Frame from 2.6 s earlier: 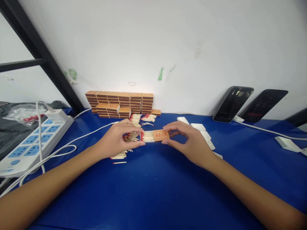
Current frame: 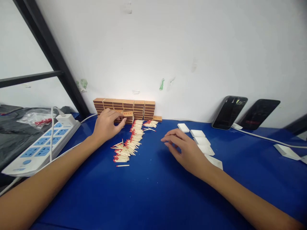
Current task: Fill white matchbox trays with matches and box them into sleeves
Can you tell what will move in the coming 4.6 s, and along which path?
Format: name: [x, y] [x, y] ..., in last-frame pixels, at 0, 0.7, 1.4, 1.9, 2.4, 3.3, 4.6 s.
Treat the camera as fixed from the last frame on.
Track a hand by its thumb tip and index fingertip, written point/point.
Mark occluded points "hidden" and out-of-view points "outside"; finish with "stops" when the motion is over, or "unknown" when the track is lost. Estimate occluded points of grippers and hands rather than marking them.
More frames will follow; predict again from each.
white matchbox tray: [183, 128] [183, 128] [183, 128] [153, 153] stops
pinch of red-tipped matches: hidden hidden hidden hidden [149, 129] [162, 146] [161, 145]
left hand: [126, 119]/[124, 119] [130, 125]/[129, 119] [135, 131]/[138, 127] [150, 166]/[151, 145] [149, 163]/[147, 154] stops
right hand: [169, 143]/[162, 142] [167, 147]/[160, 147] [181, 131]/[184, 131] [161, 160]/[159, 160] [152, 129]/[153, 130] [169, 146]/[172, 150] [164, 147]/[164, 145]

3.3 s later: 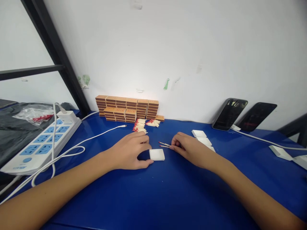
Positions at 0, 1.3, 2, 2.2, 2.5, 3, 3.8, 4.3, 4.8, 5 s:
white matchbox tray: [157, 155] [158, 154] [159, 154] [159, 154] [160, 155] [158, 155] [157, 155] [157, 155] [152, 143] [150, 138]
pinch of red-tipped matches: [165, 145] [164, 144] [157, 156] [158, 159] [159, 160] hidden hidden hidden hidden hidden
left hand: [153, 161]/[151, 152] [153, 161]/[151, 151] [156, 160]/[154, 151] [156, 160]/[155, 151] [155, 162]/[154, 152] [153, 162]/[152, 153] [153, 162]/[151, 153] [153, 161]/[150, 153] [149, 149]/[146, 142] [146, 144]/[143, 137]
right hand: [172, 145]/[175, 149] [167, 146]/[167, 144] [163, 155]/[164, 156] [164, 154]/[164, 156] [171, 142]/[174, 141] [163, 129]/[161, 131] [156, 125]/[159, 127] [158, 130]/[160, 131] [160, 129]/[160, 131] [158, 131]/[160, 134]

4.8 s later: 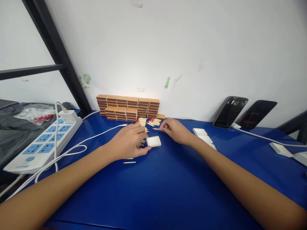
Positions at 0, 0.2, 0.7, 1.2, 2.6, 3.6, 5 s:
pinch of red-tipped matches: hidden hidden [155, 123] [154, 123] [151, 124] [163, 140] [162, 139]
right hand: [161, 128]/[161, 130] [160, 130]/[161, 133] [154, 126]/[156, 127] [154, 126]/[155, 128] [154, 124]/[155, 125] [169, 141]/[169, 141] [167, 140]/[168, 141]

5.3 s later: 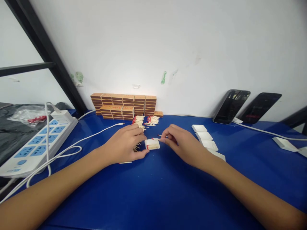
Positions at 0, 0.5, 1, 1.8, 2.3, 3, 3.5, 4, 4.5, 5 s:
pinch of red-tipped matches: hidden hidden [153, 127] [157, 132] [152, 143] hidden hidden hidden hidden hidden
red-tipped match: hidden hidden hidden hidden hidden [153, 127] [151, 126] [151, 129] [148, 140] hidden
right hand: [163, 138]/[163, 141] [167, 136]/[168, 136] [157, 128]/[158, 129] [163, 130]/[164, 133] [156, 139]/[158, 142] [159, 128]/[160, 130] [155, 127]/[158, 129] [156, 127]/[157, 129] [154, 138]/[153, 141] [153, 127]/[148, 124]

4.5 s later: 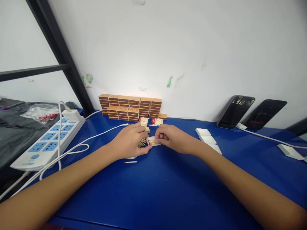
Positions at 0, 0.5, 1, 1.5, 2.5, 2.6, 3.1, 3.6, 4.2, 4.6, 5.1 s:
red-tipped match: hidden hidden hidden [152, 128] [156, 131] [157, 134] hidden hidden hidden hidden hidden
right hand: [158, 139]/[158, 142] [158, 128]/[152, 125] [158, 129]/[154, 125] [155, 130]/[156, 130] [161, 129]/[163, 132] [162, 129]/[162, 131] [161, 129]/[159, 129] [162, 128]/[162, 131] [162, 127]/[163, 127] stops

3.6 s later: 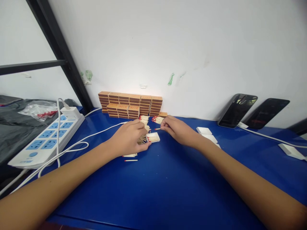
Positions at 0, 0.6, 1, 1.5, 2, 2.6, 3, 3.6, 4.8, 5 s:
red-tipped match: hidden hidden [158, 125] [158, 127] [158, 126] [158, 127] [153, 135] hidden hidden hidden
right hand: [163, 127]/[163, 130] [163, 125]/[164, 125] [162, 124]/[163, 126] [163, 125]/[163, 127] [164, 125]/[165, 128] [165, 126]/[164, 129] [158, 132]/[158, 136] [160, 126]/[158, 126] [162, 129]/[162, 130] [162, 128]/[164, 130]

